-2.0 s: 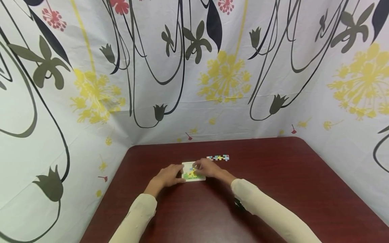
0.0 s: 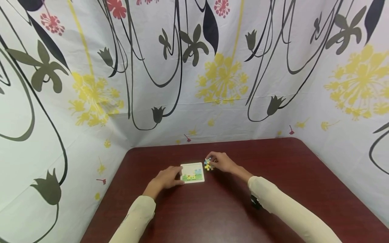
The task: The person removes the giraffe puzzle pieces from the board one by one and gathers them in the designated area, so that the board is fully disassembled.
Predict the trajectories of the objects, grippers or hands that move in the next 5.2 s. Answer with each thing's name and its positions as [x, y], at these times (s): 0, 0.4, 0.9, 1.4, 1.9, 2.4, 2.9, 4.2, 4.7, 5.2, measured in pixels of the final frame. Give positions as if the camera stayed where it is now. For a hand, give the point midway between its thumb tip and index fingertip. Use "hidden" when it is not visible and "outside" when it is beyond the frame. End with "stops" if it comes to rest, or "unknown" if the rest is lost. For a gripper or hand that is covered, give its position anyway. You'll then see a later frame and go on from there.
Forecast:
yellow giraffe puzzle piece: [208, 166] [215, 166] [219, 168] stops
light blue puzzle piece: [198, 171] [198, 171] [198, 171] [198, 171] [198, 171] [198, 171] [198, 171] [199, 168] [211, 163] [222, 163]
right hand: [212, 162] [220, 161] [224, 162] [223, 162] [219, 164] [208, 167] [201, 170] [203, 166] [216, 161] [226, 160]

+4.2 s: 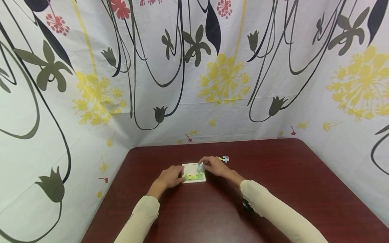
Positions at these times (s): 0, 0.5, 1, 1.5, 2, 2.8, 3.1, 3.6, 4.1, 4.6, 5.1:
light blue puzzle piece: [201, 168] [213, 163] [223, 163] [227, 165] [228, 166] hidden hidden [228, 166] stops
right hand: [204, 165] [218, 162] [227, 160] [232, 162] [231, 163] [219, 165] [211, 169] [198, 173] [191, 176] stops

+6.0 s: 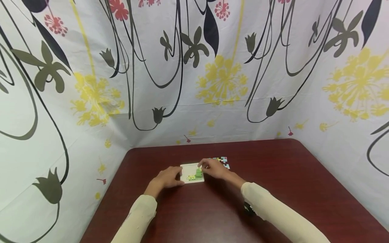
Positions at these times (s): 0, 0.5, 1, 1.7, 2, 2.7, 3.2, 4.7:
green corner puzzle piece: [199, 173] [210, 171] [210, 174] hidden hidden hidden hidden [211, 175]
yellow and green puzzle piece: [192, 178] [192, 178] [192, 178] [192, 178] [192, 178] [191, 177] [191, 177] [216, 170]
right hand: [204, 168] [215, 168] [215, 170] [206, 172] [201, 173] [197, 178] [197, 176] [223, 168]

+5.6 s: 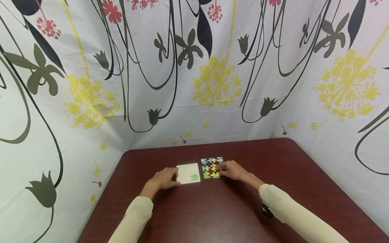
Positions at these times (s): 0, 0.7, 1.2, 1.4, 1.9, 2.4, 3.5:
green corner puzzle piece: [194, 178] [194, 178] [194, 178] [194, 178] [194, 177] [194, 177] [209, 171]
right hand: [221, 171] [214, 172] [206, 173] [202, 175] [197, 176] [198, 177] [213, 168]

